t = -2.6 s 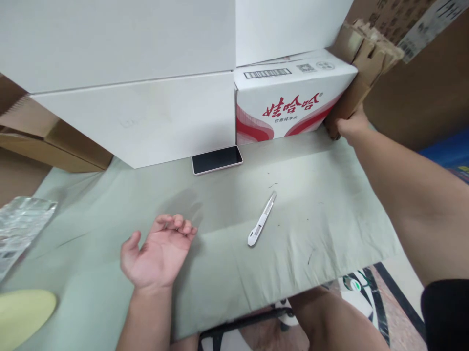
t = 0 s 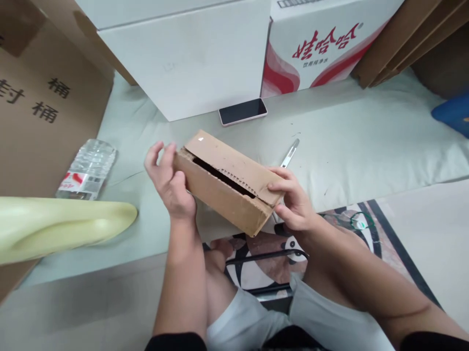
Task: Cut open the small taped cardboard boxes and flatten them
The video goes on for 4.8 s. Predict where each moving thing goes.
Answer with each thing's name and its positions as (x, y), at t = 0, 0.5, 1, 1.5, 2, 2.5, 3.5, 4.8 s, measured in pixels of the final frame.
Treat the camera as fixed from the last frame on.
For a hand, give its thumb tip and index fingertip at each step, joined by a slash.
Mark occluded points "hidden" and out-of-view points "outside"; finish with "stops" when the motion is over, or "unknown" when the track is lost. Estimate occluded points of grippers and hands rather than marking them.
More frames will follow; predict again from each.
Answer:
small taped cardboard box: (226, 183) (202, 161) (242, 156) (229, 163) (228, 162) (235, 160) (238, 159) (241, 160)
white utility knife: (289, 155) (289, 155) (289, 155) (289, 155) (293, 152) (319, 171) (280, 228) (306, 236)
right hand: (274, 209)/(266, 192) (267, 197)/(244, 189) (276, 223)/(260, 199) (276, 190)/(261, 170) (287, 171)/(282, 164) (319, 178)/(312, 157) (259, 210)/(258, 211) (275, 214)/(274, 217)

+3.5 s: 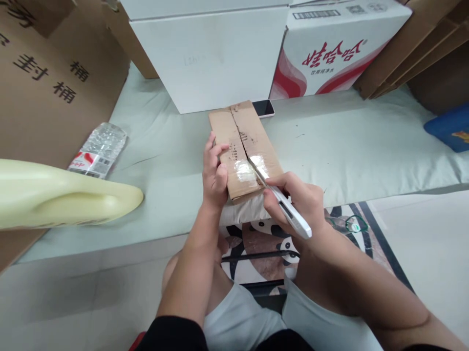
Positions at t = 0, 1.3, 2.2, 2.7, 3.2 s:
small taped cardboard box: (245, 151) (249, 152) (249, 153) (250, 149) (237, 139)
white utility knife: (286, 207) (310, 213) (361, 225) (295, 153) (295, 149)
left hand: (225, 164)/(228, 148) (225, 164)/(232, 148) (222, 162)/(230, 144) (244, 182)/(234, 150) (194, 161)/(185, 151)
right hand: (267, 190)/(266, 192) (282, 194)/(280, 197) (332, 206)/(330, 213) (292, 173)/(284, 157) (270, 186)/(271, 155)

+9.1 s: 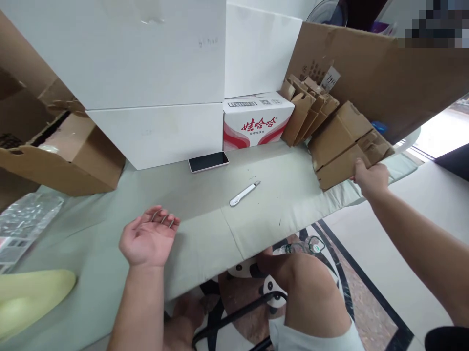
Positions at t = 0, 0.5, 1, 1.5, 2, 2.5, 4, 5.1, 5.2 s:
small taped cardboard box: hidden (323, 122) (306, 140) stops
small taped cardboard box: (73, 156) (73, 156) (73, 156) (74, 161) (143, 210) (186, 236) (193, 203) (163, 191) (196, 190)
left hand: (141, 217)/(156, 210) (158, 208)/(167, 208) (131, 221)/(146, 217) (82, 240)/(100, 236) (75, 247)/(73, 242) (151, 226)/(159, 215) (128, 237)/(120, 213) (130, 214)/(151, 212) (168, 213)/(183, 220)

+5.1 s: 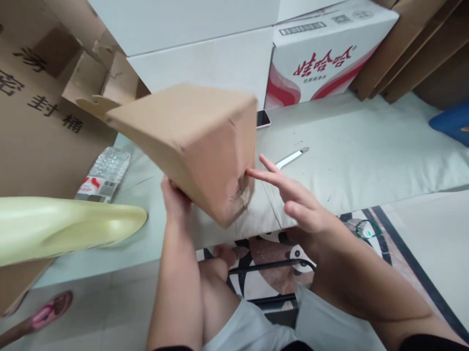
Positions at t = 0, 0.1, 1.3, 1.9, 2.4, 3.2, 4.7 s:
small taped cardboard box: (202, 146) (235, 148) (238, 174) (235, 173) (238, 175) (238, 174) (236, 161)
white utility knife: (291, 158) (291, 158) (353, 177) (300, 212) (330, 225) (387, 164) (293, 154)
left hand: (174, 166)/(192, 168) (207, 170)/(221, 179) (220, 182)/(222, 164) (220, 182)/(223, 165) (221, 182)/(224, 163) (218, 181)/(220, 162) (200, 185)/(197, 197)
right hand: (280, 209)/(250, 174) (272, 212)/(253, 173) (315, 181)/(324, 172) (279, 217)/(275, 220) (303, 218)/(291, 229) (376, 181)/(359, 175) (291, 173)/(298, 149)

